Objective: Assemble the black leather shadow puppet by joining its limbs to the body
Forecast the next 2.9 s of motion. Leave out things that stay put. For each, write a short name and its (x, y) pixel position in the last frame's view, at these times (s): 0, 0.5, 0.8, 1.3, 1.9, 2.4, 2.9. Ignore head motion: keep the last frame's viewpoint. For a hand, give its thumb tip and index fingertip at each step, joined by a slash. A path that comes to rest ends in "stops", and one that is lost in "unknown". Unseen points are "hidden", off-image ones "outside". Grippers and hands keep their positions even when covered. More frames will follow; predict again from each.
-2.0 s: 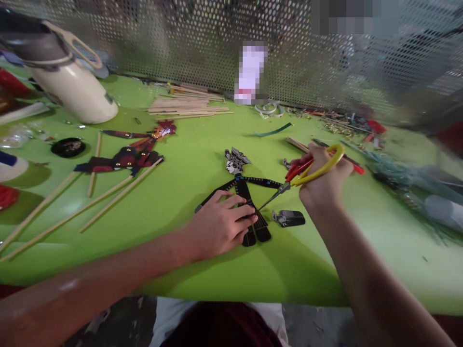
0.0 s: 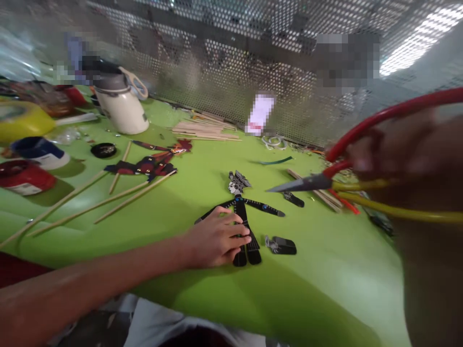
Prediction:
red and yellow scissors: (369, 173) (287, 191) (280, 191) (278, 192) (281, 190) (289, 204) (282, 243)
left hand: (240, 248)/(250, 241) (240, 248)/(249, 241) (240, 247)/(249, 242) (241, 248)/(250, 243) (241, 248)/(249, 242) (240, 247)/(249, 242) (241, 250)/(240, 246)
right hand: (416, 158)/(387, 188) (298, 159)/(287, 198) (282, 163)/(281, 197) (278, 160)/(282, 195) (284, 155)/(284, 190) (263, 199)/(280, 216) (252, 256)/(280, 240)

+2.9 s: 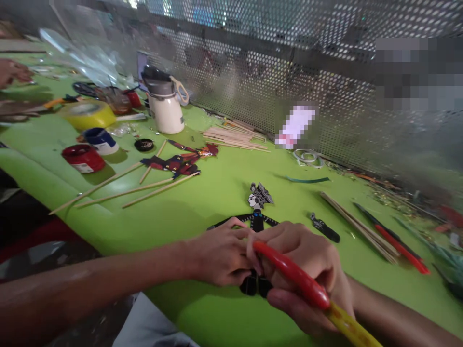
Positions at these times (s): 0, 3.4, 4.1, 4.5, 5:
red and yellow scissors: (307, 287) (361, 273) stops
left hand: (252, 274)/(251, 269) (252, 274)/(261, 265) (261, 256)/(270, 259) (256, 259)/(260, 255) (252, 255)/(258, 259)
right hand: (269, 298)/(308, 286) (182, 150)/(185, 156) (283, 266)/(277, 263) (274, 269)/(273, 273) (271, 268)/(270, 274)

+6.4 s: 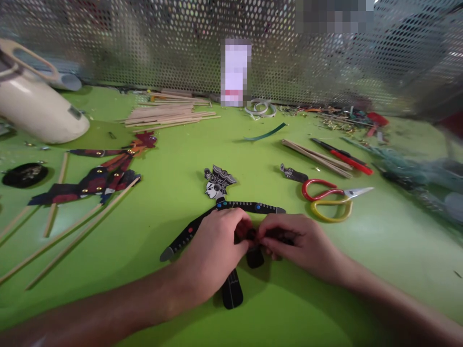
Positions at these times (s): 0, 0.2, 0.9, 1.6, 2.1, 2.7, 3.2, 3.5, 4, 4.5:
black leather shadow puppet: (226, 218) (226, 218) (224, 217) (225, 217) (225, 216) (231, 228) (213, 228) (200, 251) (222, 254) (225, 260)
black puppet leg piece: (254, 254) (254, 253) (256, 255) (255, 253) (252, 253) (283, 241) (280, 244) (280, 248) (269, 252) (258, 247)
left hand: (247, 243)/(256, 232) (247, 241)/(256, 234) (245, 238)/(255, 235) (243, 236)/(253, 239) (242, 236)/(253, 236) (254, 232)/(267, 228) (239, 264)/(239, 243) (245, 248)/(237, 236) (248, 238)/(254, 224) (253, 233)/(260, 224)
right hand: (261, 241)/(259, 241) (261, 241)/(260, 243) (260, 241)/(257, 243) (256, 243)/(255, 244) (254, 240)/(254, 236) (275, 221)/(271, 221) (278, 231)/(276, 226) (278, 234)/(276, 232) (273, 237)/(271, 241) (263, 234)/(262, 234)

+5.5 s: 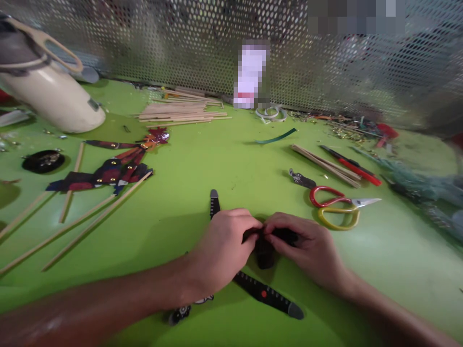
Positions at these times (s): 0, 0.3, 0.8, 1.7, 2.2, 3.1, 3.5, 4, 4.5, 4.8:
black leather shadow puppet: (235, 272) (237, 272) (233, 265) (235, 255) (234, 259) (230, 267) (235, 267) (235, 271) (242, 267) (251, 253)
black puppet leg piece: (265, 253) (266, 252) (273, 253) (288, 236) (291, 235) (281, 244) (287, 241) (281, 239) (301, 243) (307, 261)
left hand: (256, 232)/(273, 231) (256, 232)/(272, 232) (259, 236)/(273, 233) (261, 231)/(270, 227) (256, 237)/(264, 235) (258, 247)/(265, 247) (262, 240)/(267, 241) (268, 249)/(264, 245) (275, 246)/(274, 248) (288, 302)/(288, 280)
right hand: (268, 237)/(265, 237) (268, 235)/(265, 235) (267, 233)/(268, 232) (271, 233)/(277, 239) (275, 226)/(274, 231) (284, 238)/(275, 238) (290, 237)/(284, 237) (282, 232)/(275, 229) (286, 240)/(279, 234) (310, 254)/(306, 265)

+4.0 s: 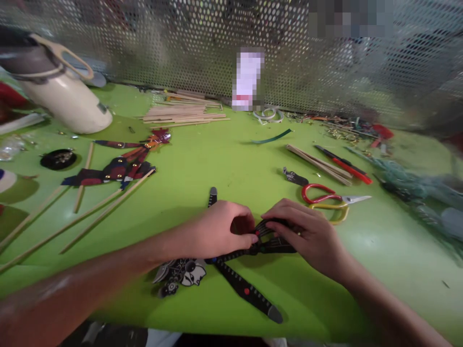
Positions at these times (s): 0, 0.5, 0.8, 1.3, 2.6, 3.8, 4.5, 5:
black leather shadow puppet: (227, 256) (233, 252) (241, 239) (243, 231) (234, 247) (226, 249) (232, 248) (236, 247)
black puppet leg piece: (269, 228) (285, 231) (287, 244) (286, 242) (282, 237) (281, 241) (279, 235) hidden
left hand: (257, 238)/(254, 235) (262, 234)/(262, 236) (269, 278)/(271, 261) (268, 263)/(265, 264) (264, 240)/(270, 241) (269, 256)/(269, 265) (266, 235)/(271, 241) (265, 234)/(273, 233)
right hand: (271, 222)/(263, 220) (273, 229)/(266, 223) (291, 240)/(285, 246) (291, 244)/(276, 228) (285, 234)/(271, 229) (294, 242)/(284, 244) (290, 240)/(277, 241) (286, 235)/(273, 231)

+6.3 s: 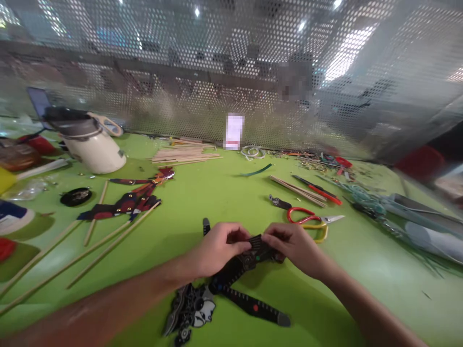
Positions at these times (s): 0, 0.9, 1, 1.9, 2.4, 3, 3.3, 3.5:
black leather shadow puppet: (230, 273) (232, 286) (232, 285) (220, 263) (219, 238) (226, 226) stops
black puppet leg piece: (260, 245) (259, 251) (258, 250) (254, 246) (248, 257) (239, 262) stops
left hand: (258, 245)/(253, 245) (252, 258)/(249, 259) (252, 260)/(249, 261) (231, 226)/(241, 226) (222, 246)/(225, 241) (227, 272)/(237, 233) stops
right hand: (259, 235)/(262, 241) (259, 243)/(260, 251) (260, 244)/(259, 248) (255, 250)/(256, 242) (249, 265)/(264, 271) (254, 266)/(244, 274) (255, 266)/(240, 276) (254, 268)/(240, 276)

